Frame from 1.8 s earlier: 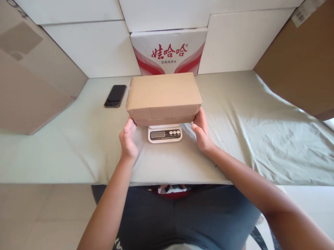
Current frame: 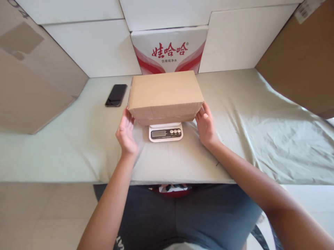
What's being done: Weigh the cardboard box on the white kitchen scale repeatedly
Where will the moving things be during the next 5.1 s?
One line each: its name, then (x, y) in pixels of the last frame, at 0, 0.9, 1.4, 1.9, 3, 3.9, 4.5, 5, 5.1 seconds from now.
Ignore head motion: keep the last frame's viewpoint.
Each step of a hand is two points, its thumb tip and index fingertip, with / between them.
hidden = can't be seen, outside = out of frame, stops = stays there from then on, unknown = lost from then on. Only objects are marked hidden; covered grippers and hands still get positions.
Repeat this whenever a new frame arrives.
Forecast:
small brown cardboard box: (165, 98) (167, 98) (161, 75) (162, 82) (163, 82) (166, 96) stops
left hand: (119, 124)/(128, 108) (130, 123)/(133, 107) (125, 86)/(134, 81) (133, 90)/(139, 86) (134, 90)/(141, 85) (124, 122)/(135, 108) (127, 121)/(134, 109) (112, 119)/(116, 105) (111, 117)/(117, 104)

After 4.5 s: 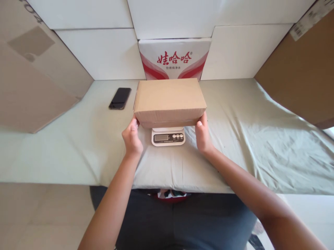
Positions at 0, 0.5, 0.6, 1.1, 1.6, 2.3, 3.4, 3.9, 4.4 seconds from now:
small brown cardboard box: (170, 103) (169, 103) (169, 103) (169, 103) (169, 103) (170, 103) (167, 87) stops
left hand: (131, 124)/(139, 112) (117, 122)/(121, 108) (116, 120)/(122, 107) (124, 119)/(133, 107) (124, 119)/(133, 106) (128, 122)/(137, 108) (136, 90)/(146, 88) (137, 89)/(146, 87) (137, 92)/(146, 88)
right hand: (198, 122)/(195, 103) (205, 117)/(206, 102) (208, 115)/(207, 102) (210, 112)/(205, 103) (207, 115)/(201, 104) (205, 114)/(198, 101) (188, 88)/(185, 84) (187, 89)/(185, 84) unknown

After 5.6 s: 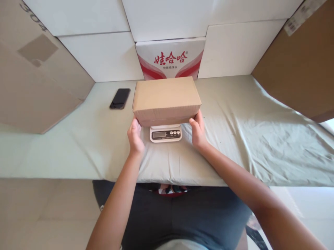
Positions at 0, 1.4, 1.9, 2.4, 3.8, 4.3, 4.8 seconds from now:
small brown cardboard box: (166, 101) (166, 101) (166, 101) (166, 101) (167, 101) (166, 79) (166, 86)
left hand: (133, 123)/(141, 113) (120, 121)/(130, 107) (123, 120)/(133, 108) (124, 121)/(135, 108) (130, 121)/(142, 109) (134, 88)/(144, 84) (137, 89)/(149, 89)
right hand: (189, 118)/(188, 103) (203, 110)/(202, 99) (201, 110)/(196, 99) (200, 111)/(195, 100) (194, 114)/(189, 101) (189, 83)/(186, 76) (182, 91)/(182, 85)

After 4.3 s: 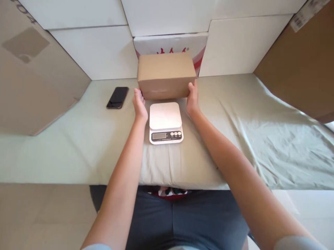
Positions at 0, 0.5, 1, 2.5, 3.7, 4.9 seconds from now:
small brown cardboard box: (166, 76) (166, 84) (166, 83) (167, 100) (167, 100) (164, 82)
left hand: (133, 86)/(143, 82) (136, 88)/(148, 87) (135, 90)/(145, 88) (128, 127)/(137, 115) (123, 124)/(134, 112) (133, 87)/(144, 89)
right hand: (191, 82)/(187, 73) (183, 90)/(183, 84) (183, 96)/(182, 88) (191, 123)/(192, 105) (196, 120)/(195, 103) unknown

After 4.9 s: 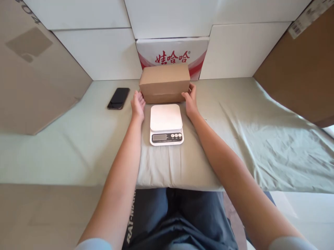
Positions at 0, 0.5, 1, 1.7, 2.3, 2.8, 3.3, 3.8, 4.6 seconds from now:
small brown cardboard box: (164, 84) (165, 85) (165, 85) (171, 89) (170, 102) stops
left hand: (134, 89)/(145, 90) (129, 90)/(136, 87) (139, 92)/(146, 93) (134, 117)/(142, 106) (134, 125)/(142, 113) (136, 123)/(141, 112) (106, 119)/(123, 109) (101, 110)/(118, 101) (118, 118)/(130, 103)

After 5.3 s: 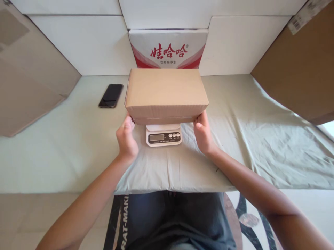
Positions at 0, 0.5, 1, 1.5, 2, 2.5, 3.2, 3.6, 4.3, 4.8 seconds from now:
small brown cardboard box: (166, 97) (162, 79) (162, 80) (162, 81) (162, 81) (168, 90) (168, 100) stops
left hand: (124, 121)/(134, 108) (125, 82)/(144, 82) (127, 84)/(141, 85) unknown
right hand: (197, 122)/(192, 101) (182, 86)/(183, 77) (181, 89)/(183, 81) (181, 90)/(182, 83) (181, 93)/(178, 86) (191, 116)/(189, 99) (198, 122)/(191, 106) (198, 122)/(193, 105) (200, 120)/(196, 102) (202, 116)/(200, 102)

